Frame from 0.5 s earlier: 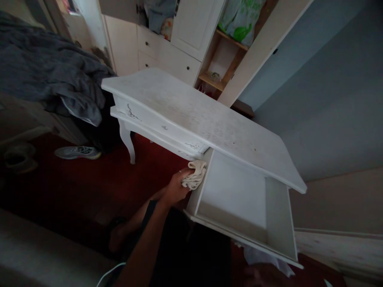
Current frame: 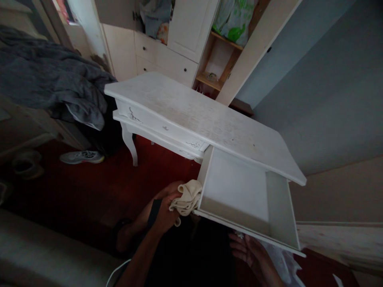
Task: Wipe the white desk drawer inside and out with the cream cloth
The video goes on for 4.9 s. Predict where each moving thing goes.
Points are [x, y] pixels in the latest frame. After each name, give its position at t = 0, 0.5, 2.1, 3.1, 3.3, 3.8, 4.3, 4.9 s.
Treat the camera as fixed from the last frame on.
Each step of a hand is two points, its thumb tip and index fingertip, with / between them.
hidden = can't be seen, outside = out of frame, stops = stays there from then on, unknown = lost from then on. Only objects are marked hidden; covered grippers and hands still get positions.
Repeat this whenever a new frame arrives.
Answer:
cream cloth: [187, 198] [202, 153] [209, 213] [211, 212] [224, 222] [290, 244] [318, 261] [296, 235]
left hand: [187, 203]/[187, 196] [204, 160]/[203, 151] [217, 223]/[198, 194] unknown
right hand: [246, 233]/[236, 234] [246, 232]/[236, 234] [250, 246]/[239, 252] [207, 224]/[202, 201] [224, 228]/[213, 217] [311, 269]/[290, 237] [321, 263]/[323, 246] [299, 238]/[293, 221]

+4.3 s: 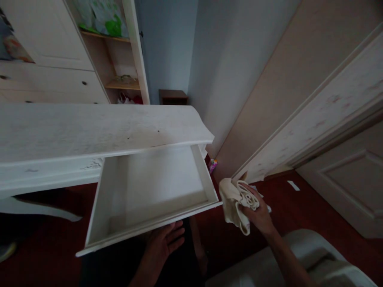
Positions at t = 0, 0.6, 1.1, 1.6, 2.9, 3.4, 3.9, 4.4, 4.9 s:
cream cloth: [238, 201] [214, 194] [200, 155] [201, 185] [208, 202] [204, 178] [191, 167] [167, 175] [164, 192]
white desk drawer: [153, 194] [153, 194] [153, 194] [153, 194] [155, 179] [155, 166] [156, 162] stops
right hand: [239, 202]/[239, 185] [219, 194]/[215, 181] [203, 151]/[203, 145] [205, 186]/[203, 177] [217, 197]/[218, 192] [211, 176]/[217, 170] [188, 165]/[200, 158] [163, 178]/[166, 164] [161, 187]/[162, 173]

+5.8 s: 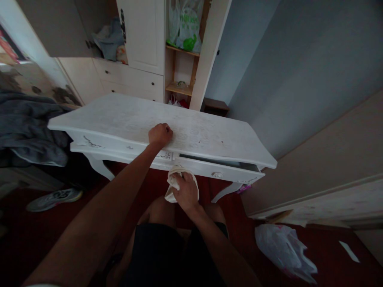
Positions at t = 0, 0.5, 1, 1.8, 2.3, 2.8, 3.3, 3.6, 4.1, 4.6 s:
cream cloth: [178, 183] [216, 190] [214, 176] [250, 123] [221, 137] [225, 137] stops
right hand: [176, 186]/[169, 175] [223, 187]/[227, 177] [222, 169]/[223, 163] [249, 124]/[263, 108] [219, 142]/[219, 132] [247, 135]/[252, 133] [268, 130]/[263, 140] [263, 132]/[261, 137] [256, 136]/[259, 135] [257, 136]/[262, 137]

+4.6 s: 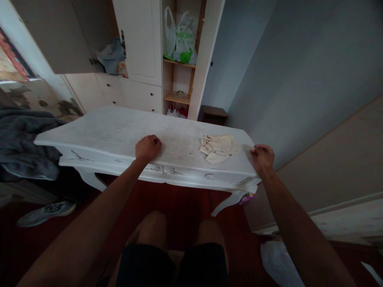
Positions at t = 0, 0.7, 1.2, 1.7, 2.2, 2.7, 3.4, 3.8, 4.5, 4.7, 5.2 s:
left hand: [158, 141]/[158, 143] [157, 140]/[158, 141] [158, 141]/[159, 143] [158, 142]/[159, 143] [158, 142]/[159, 143] [157, 139]/[158, 141] [159, 152]/[158, 157] [200, 183]/[199, 187] [209, 174]/[213, 178] stops

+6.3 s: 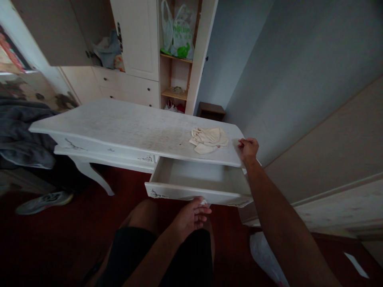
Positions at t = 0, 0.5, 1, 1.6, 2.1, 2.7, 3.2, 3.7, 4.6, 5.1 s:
white desk drawer: [200, 183] [200, 196] [201, 203] [204, 202] [202, 201] stops
left hand: [201, 197]/[207, 206] [201, 227]/[204, 235] [201, 247]/[205, 255] [201, 245]/[206, 252] [202, 245]/[205, 250] [204, 244]/[206, 250] [203, 243]/[204, 253] [198, 240]/[201, 251] [217, 248]/[223, 255] [215, 149]/[211, 126]

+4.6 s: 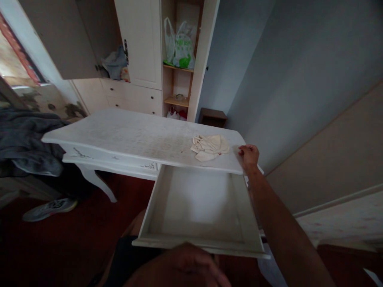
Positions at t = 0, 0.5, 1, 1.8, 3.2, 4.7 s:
cream cloth: [209, 147] [214, 144] [211, 146] [218, 181] [223, 181] [176, 224]
left hand: [217, 262]/[224, 268] [216, 157]/[212, 134] [214, 158]/[206, 143] [208, 189]/[217, 177] [225, 188]/[231, 178] [161, 224]/[180, 211]

